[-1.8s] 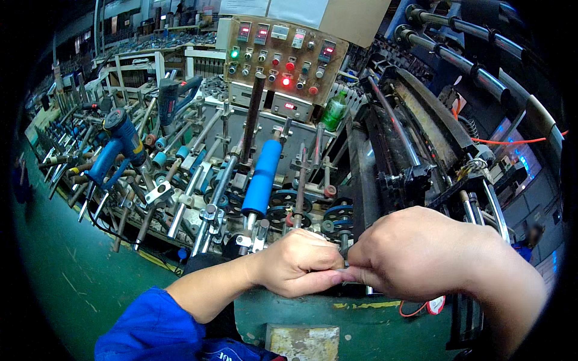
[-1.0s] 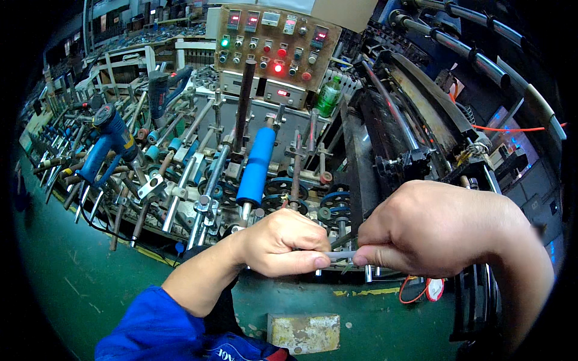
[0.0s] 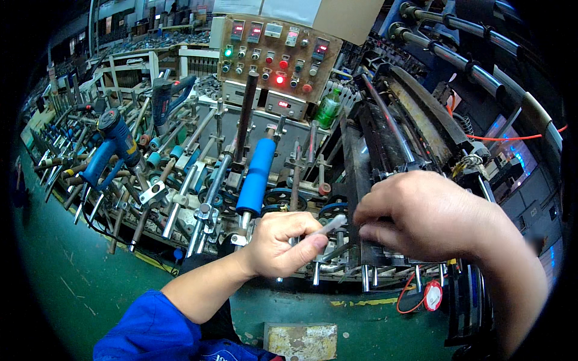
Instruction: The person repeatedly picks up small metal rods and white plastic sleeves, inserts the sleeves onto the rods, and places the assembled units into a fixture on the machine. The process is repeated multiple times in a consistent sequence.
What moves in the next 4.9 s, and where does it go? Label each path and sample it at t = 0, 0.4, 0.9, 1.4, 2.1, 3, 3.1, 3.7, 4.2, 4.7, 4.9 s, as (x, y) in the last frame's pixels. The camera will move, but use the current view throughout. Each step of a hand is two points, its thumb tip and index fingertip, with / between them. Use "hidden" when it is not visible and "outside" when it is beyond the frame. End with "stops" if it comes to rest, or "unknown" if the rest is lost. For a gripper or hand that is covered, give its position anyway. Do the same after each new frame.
small translucent white plastic strip: (329, 227) (332, 248) (332, 254) (333, 257) (338, 249) (343, 257) (337, 263) (335, 270) (338, 257) (345, 262) (345, 263)
left hand: (323, 240)/(318, 242) (332, 255)/(325, 252) (331, 259)/(327, 252) (328, 256)/(332, 246) (335, 265)/(330, 233) (339, 270)/(332, 266) (339, 273)/(331, 268) (328, 281)/(313, 280) (329, 267)/(322, 268) (340, 271)/(333, 267) (338, 269)/(331, 268)
right hand: (373, 233)/(376, 226) (353, 257)/(358, 238) (361, 253)/(368, 251) (355, 259)/(364, 253) (358, 253)/(370, 248) (357, 264)/(367, 257) (358, 266)/(364, 263) (358, 270)/(370, 267) (358, 259)/(369, 256) (356, 265)/(359, 260) (364, 262)/(367, 258)

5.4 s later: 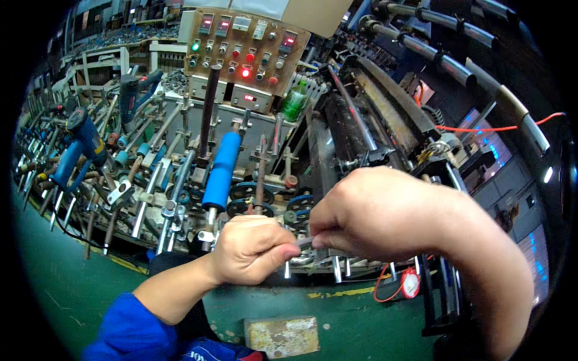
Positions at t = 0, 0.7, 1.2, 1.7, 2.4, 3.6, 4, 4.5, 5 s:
small translucent white plastic strip: (304, 242) (296, 234) (288, 240) (289, 242) (289, 242) (295, 247) (296, 251) (308, 241) (319, 233)
left hand: (297, 252)/(291, 247) (287, 239)/(290, 225) (292, 246)/(288, 222) (295, 251)/(289, 228) (291, 248)/(284, 230) (289, 253)/(287, 241) (299, 258)/(292, 250) (299, 254)/(295, 248) (299, 248)/(299, 244)
right hand: (326, 243)/(337, 239) (310, 242)/(328, 235) (315, 237)/(326, 231) (322, 239)/(330, 233) (326, 247)/(326, 234) (312, 248)/(324, 242) (321, 255)/(332, 251) (331, 237)/(345, 234) (348, 226)/(359, 225)

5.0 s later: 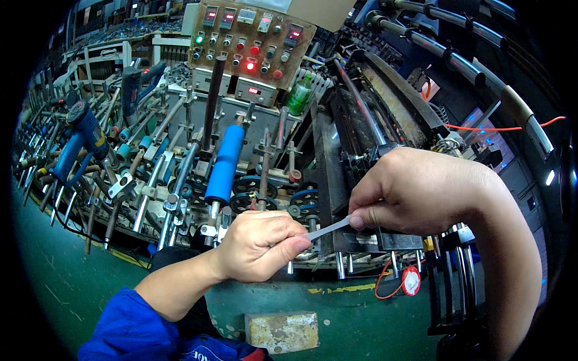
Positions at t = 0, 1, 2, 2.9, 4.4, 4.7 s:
small translucent white plastic strip: (327, 229) (310, 250) (322, 237) (310, 251) (311, 256) (316, 253)
left hand: (306, 245)/(306, 240) (307, 253)/(305, 248) (306, 249)/(304, 244) (306, 258)/(305, 253) (308, 266)/(303, 262) (308, 262)/(302, 261)
right hand: (358, 223)/(368, 222) (333, 254)/(347, 247) (351, 238)/(364, 234) (326, 255)/(344, 248) (328, 262)/(350, 259) (338, 255)/(357, 256)

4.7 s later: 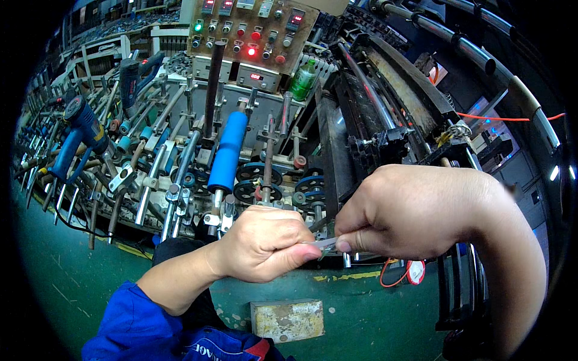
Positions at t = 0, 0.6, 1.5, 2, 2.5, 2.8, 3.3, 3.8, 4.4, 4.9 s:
small translucent white plastic strip: (325, 243) (327, 239) (315, 234) (314, 233) (325, 209) (337, 194) (343, 191) (336, 212) (331, 238) (322, 240)
left hand: (316, 253)/(310, 251) (314, 251)/(307, 249) (308, 244)/(301, 241) (317, 241)/(317, 219) (312, 229)/(307, 188) (151, 137)/(117, 71) (100, 90)/(56, 66) (351, 222)/(353, 154) (319, 247)/(313, 235) (318, 248)/(309, 237)
right hand: (348, 245)/(367, 246) (349, 246)/(370, 244) (336, 236)/(352, 231) (342, 237)/(353, 229) (361, 221)/(365, 218) (367, 191)/(378, 190) (374, 189)/(381, 191) (370, 217)/(377, 217) (344, 242)/(349, 230) (331, 248)/(333, 233)

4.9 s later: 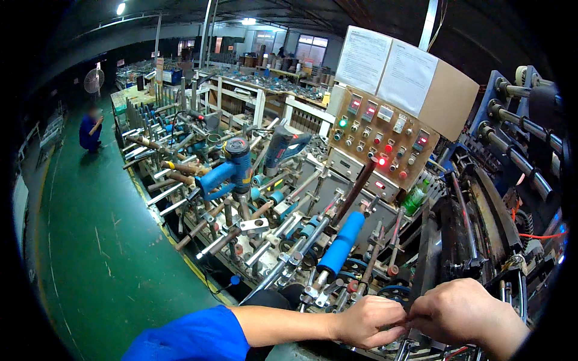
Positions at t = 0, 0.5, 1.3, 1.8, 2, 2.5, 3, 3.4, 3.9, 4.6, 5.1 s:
small translucent white plastic strip: (406, 323) (405, 324) (406, 312) (407, 315) (405, 316) (401, 319) (401, 317) (402, 321) (394, 316) (409, 321) (409, 311)
left hand: (399, 330)/(397, 321) (399, 329)/(400, 320) (393, 319)/(398, 313) (396, 318)/(396, 311) (396, 319)/(397, 312) (396, 324)/(401, 310) (397, 330)/(405, 306) (396, 330)/(402, 311) (388, 327)/(394, 310) (403, 326)/(407, 313) (399, 315)/(402, 308)
right hand: (413, 328)/(416, 319) (415, 326)/(422, 318) (426, 315)/(427, 312) (427, 317)/(424, 315) (420, 315)/(423, 315) (419, 321)/(422, 319) (426, 318)/(426, 316) (421, 321)/(424, 318) (413, 323)/(413, 317) (414, 329)/(420, 320) (423, 317)/(434, 310)

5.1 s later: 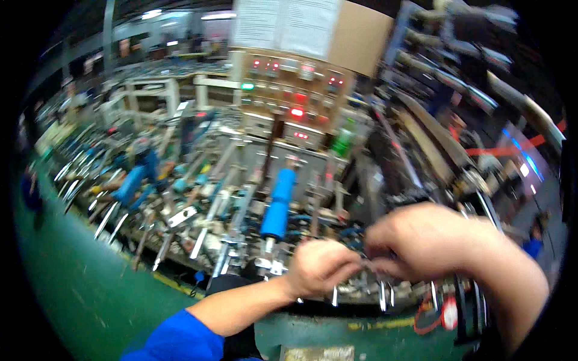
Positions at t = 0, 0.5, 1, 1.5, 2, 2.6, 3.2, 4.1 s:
small translucent white plastic strip: (365, 263) (360, 275) (333, 280) (184, 334) outside outside (194, 354) (188, 341)
left hand: (358, 267)/(357, 260) (364, 278)/(361, 272) (323, 284)/(322, 278) (186, 340)/(188, 341) outside outside (190, 356)/(193, 353) (185, 344)/(187, 344)
right hand: (380, 267)/(391, 256) outside outside outside outside outside (190, 359)/(199, 356) (187, 345)/(193, 342)

